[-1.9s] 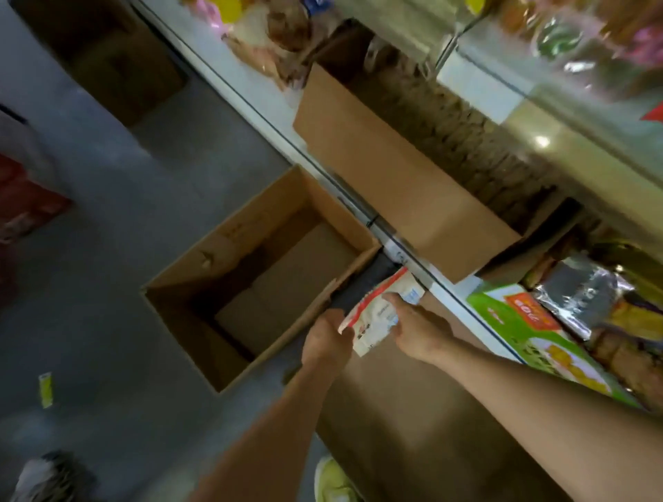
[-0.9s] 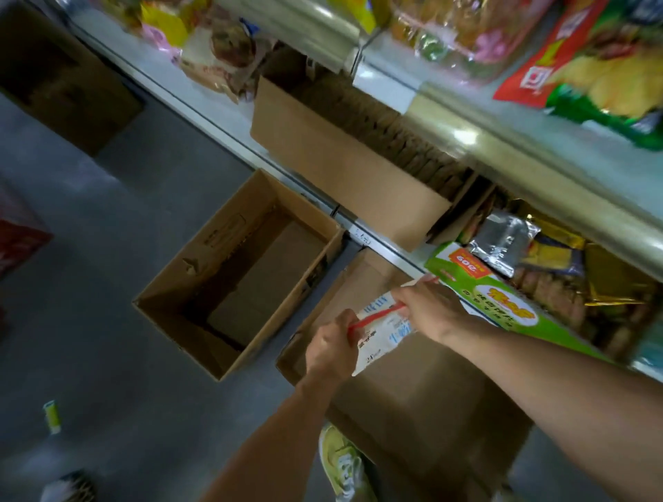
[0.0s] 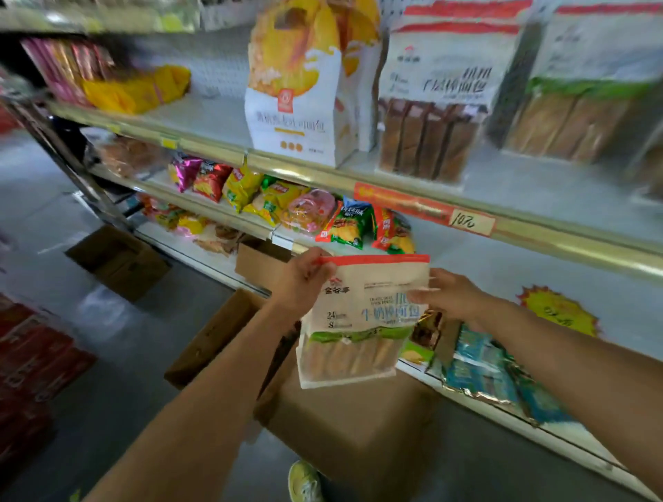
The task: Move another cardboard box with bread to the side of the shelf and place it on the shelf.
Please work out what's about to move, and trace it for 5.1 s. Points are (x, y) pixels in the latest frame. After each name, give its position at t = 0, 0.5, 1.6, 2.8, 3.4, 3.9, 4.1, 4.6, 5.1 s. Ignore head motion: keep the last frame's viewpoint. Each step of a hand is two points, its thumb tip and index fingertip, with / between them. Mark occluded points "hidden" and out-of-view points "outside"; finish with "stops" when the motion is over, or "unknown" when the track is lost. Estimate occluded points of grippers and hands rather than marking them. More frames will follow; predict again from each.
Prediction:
milk stick bread bag with green stripe: (360, 319) (481, 238) (613, 100) (592, 108) stops
left hand: (332, 267)/(331, 274) (428, 150)/(436, 150) (578, 7)/(558, 5) (597, 43)/(546, 44) outside outside outside outside outside
right hand: (405, 299)/(412, 279) (582, 159)/(583, 163) outside outside outside outside outside outside outside

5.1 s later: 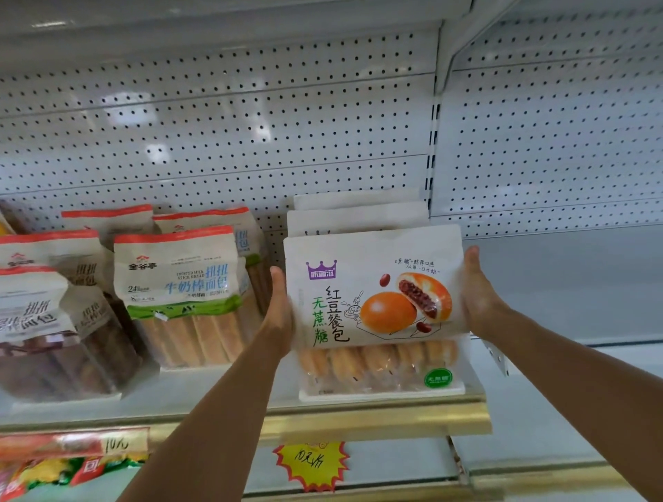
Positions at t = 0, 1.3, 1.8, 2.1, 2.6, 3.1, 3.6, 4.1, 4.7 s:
milk stick bread bag with green stripe: (186, 300) (186, 300) (186, 300) (186, 300) (186, 300) (207, 293) (220, 271) (221, 269) (231, 268)
white red-bean bun bag: (377, 311) (370, 300) (382, 297) (408, 288) (438, 301) stops
left hand: (276, 268)/(323, 278) (330, 377)/(314, 337) (334, 376)/(306, 337) (243, 390)/(219, 352) (149, 362)/(121, 338) (197, 343)/(173, 322) (211, 318)/(190, 301) (210, 302)/(200, 287) (216, 300)/(211, 300)
right hand: (471, 248)/(426, 269) (433, 351)/(436, 307) (442, 343)/(472, 305) (401, 344)/(424, 317) (212, 376)/(259, 331) (213, 347)/(247, 304) (232, 312)/(254, 283) (223, 309)/(248, 274) (234, 304)/(264, 274)

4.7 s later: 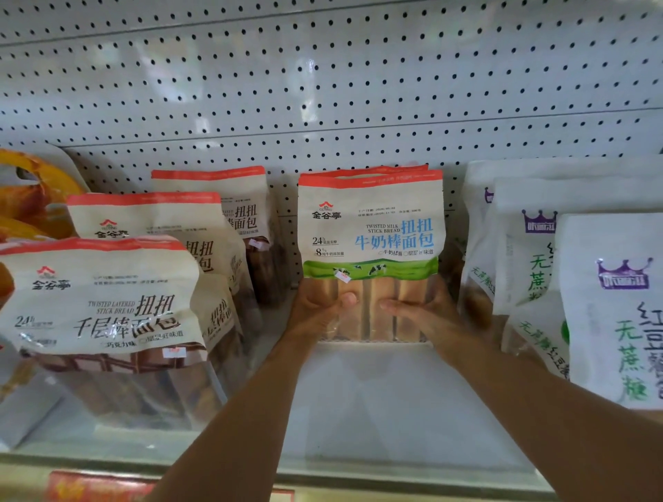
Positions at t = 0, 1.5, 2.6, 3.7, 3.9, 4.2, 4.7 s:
milk stick bread bag with green stripe: (370, 259) (388, 261) stops
chocolate stick bread bag: (112, 333) (138, 336) (189, 303) (176, 299) (165, 302) stops
left hand: (355, 301)/(344, 301) (43, 389)/(17, 340) (153, 366)/(163, 314) (135, 333)/(128, 294) (102, 329)/(99, 306) outside outside
right hand: (379, 309)/(409, 269) (148, 422)/(266, 324) (189, 368)/(220, 306) (154, 339)/(238, 288) (184, 335)/(267, 293) (109, 375)/(165, 338) outside

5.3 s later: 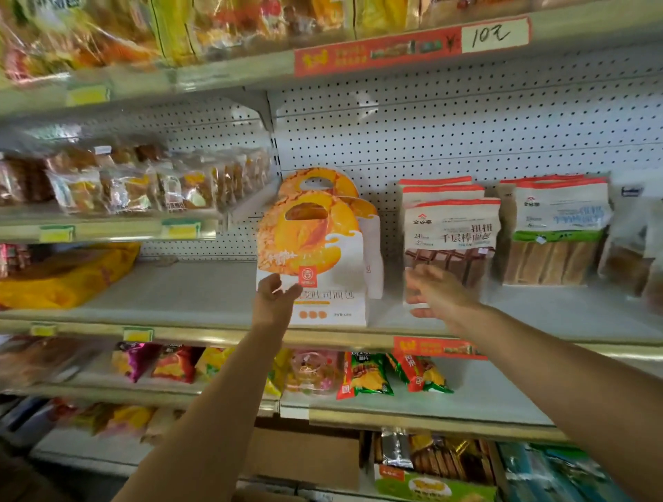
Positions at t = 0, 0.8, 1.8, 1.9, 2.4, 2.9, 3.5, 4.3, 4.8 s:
left hand: (299, 285)/(281, 275) (254, 238)/(284, 250) (270, 249)/(277, 251) (269, 248)/(277, 250) (267, 250)/(265, 253) (299, 265)/(301, 261) (661, 302)/outside outside outside
right hand: (405, 269)/(410, 267) (371, 228)/(358, 243) (368, 251)/(364, 256) (368, 250)/(364, 257) (370, 256)/(369, 262) (395, 257)/(384, 267) outside outside outside

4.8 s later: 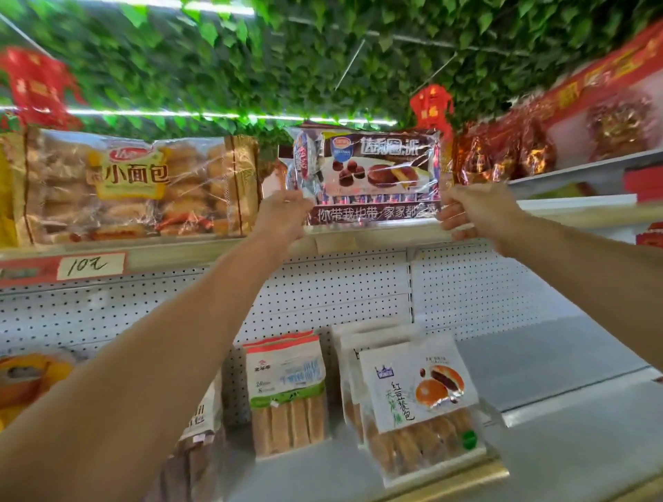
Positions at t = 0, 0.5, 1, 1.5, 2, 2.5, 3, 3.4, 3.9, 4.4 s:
brown chocolate pie pack: (371, 176) (371, 179) (387, 181) (389, 182) (353, 187) (356, 186) (351, 188) (356, 187) stops
left hand: (310, 200)/(304, 195) (334, 161)/(299, 185) (359, 168)/(330, 177) (370, 172)/(344, 189) (331, 172)/(278, 168) (330, 218)/(302, 150) (321, 221)/(298, 157) (322, 193)/(311, 169) (317, 189)/(314, 180) (207, 215)/(196, 181)
right hand: (448, 193)/(440, 204) (426, 171)/(439, 176) (438, 181)/(439, 176) (434, 178)/(420, 187) (393, 182)/(395, 190) (392, 218)/(381, 169) (386, 213)/(379, 169) (388, 193)/(375, 176) (365, 193)/(349, 194) (285, 208)/(279, 202)

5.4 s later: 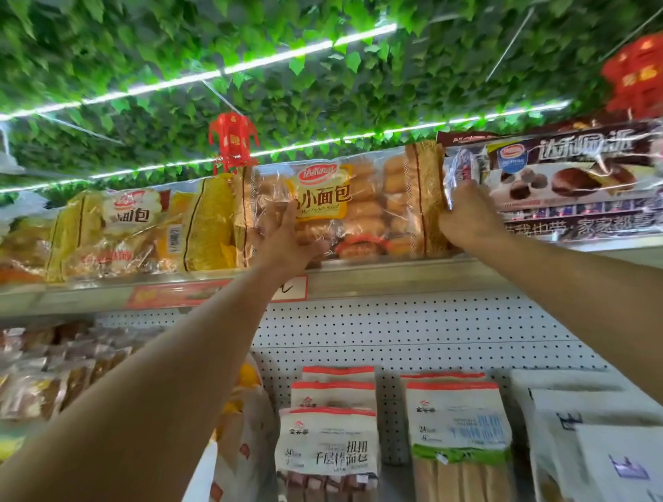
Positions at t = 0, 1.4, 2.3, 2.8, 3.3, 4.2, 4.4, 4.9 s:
gold-edged mini bread pack: (340, 207) (286, 213) stops
yellow soft bread pack: (140, 230) (139, 232) (146, 234) (144, 235) (116, 236) (124, 232) stops
left hand: (326, 240)/(292, 199) (99, 265)/(93, 231) (68, 201)/(83, 211) (75, 211)/(84, 217) (89, 275)/(91, 222) outside/(16, 282) outside outside
right hand: (442, 212)/(450, 202) (219, 253)/(216, 241) (151, 235)/(180, 199) (153, 251)/(201, 209) (142, 255)/(150, 220) (79, 301)/(101, 272) (12, 330)/(53, 314) outside

